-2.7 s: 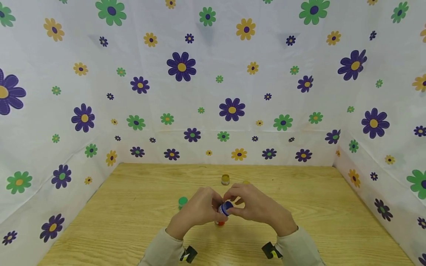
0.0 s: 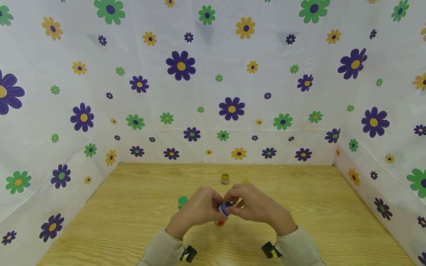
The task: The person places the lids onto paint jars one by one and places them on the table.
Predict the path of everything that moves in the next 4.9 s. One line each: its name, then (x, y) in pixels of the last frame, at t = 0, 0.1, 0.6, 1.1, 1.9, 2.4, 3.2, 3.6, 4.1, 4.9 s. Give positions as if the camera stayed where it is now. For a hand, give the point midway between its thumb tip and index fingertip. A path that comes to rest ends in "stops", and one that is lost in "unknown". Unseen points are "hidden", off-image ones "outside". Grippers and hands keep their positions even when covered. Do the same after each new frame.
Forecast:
blue paint jar: (222, 210) (222, 210) (222, 209) (222, 210) (221, 210) (222, 210) (222, 210) (222, 209) (222, 210) (207, 196)
blue jar lid: (227, 207) (227, 207) (228, 206) (227, 206) (227, 207) (226, 206) (227, 207) (227, 206) (227, 208) (211, 193)
left hand: (220, 209) (220, 210) (220, 209) (220, 209) (220, 209) (220, 209) (219, 209) (218, 208) (219, 208) (206, 194)
right hand: (217, 203) (217, 203) (218, 205) (217, 203) (217, 205) (217, 202) (218, 204) (217, 204) (217, 207) (220, 191)

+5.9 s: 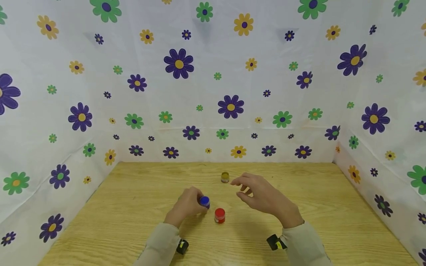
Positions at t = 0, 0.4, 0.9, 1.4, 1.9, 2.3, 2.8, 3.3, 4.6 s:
yellow paint jar: (225, 177) (225, 177) (225, 177) (226, 177) (229, 176) (228, 176) (222, 180) (218, 189) (223, 196)
yellow jar lid: (246, 180) (246, 180) (246, 180) (246, 180) (246, 180) (246, 180) (246, 180) (246, 180) (240, 189)
left hand: (201, 202) (206, 184) (216, 176) (218, 176) (224, 175) (222, 177) (218, 182) (215, 190) (218, 197)
right hand: (227, 187) (231, 184) (234, 182) (235, 182) (237, 181) (238, 181) (238, 182) (234, 180) (228, 189)

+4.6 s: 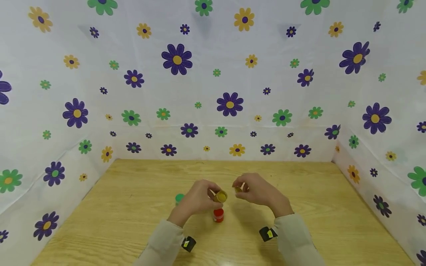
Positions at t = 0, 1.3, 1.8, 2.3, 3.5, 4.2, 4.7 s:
yellow jar lid: (238, 189) (228, 196) stops
right hand: (227, 188) (219, 194) stops

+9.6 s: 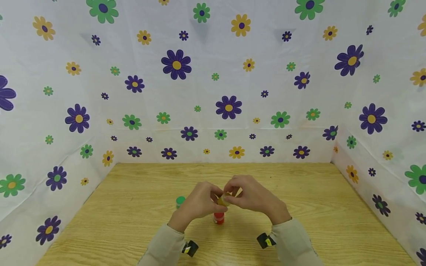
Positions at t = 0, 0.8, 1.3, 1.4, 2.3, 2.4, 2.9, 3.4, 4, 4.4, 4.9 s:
yellow jar lid: (226, 198) (226, 197) (226, 197) (226, 197) (226, 197) (225, 197) (225, 196) (225, 198) (219, 192) stops
left hand: (220, 200) (219, 199) (219, 200) (219, 200) (219, 201) (219, 200) (218, 199) (219, 200) (215, 194) stops
right hand: (216, 195) (216, 195) (217, 195) (217, 195) (216, 196) (216, 196) (215, 196) (216, 197) (222, 184) stops

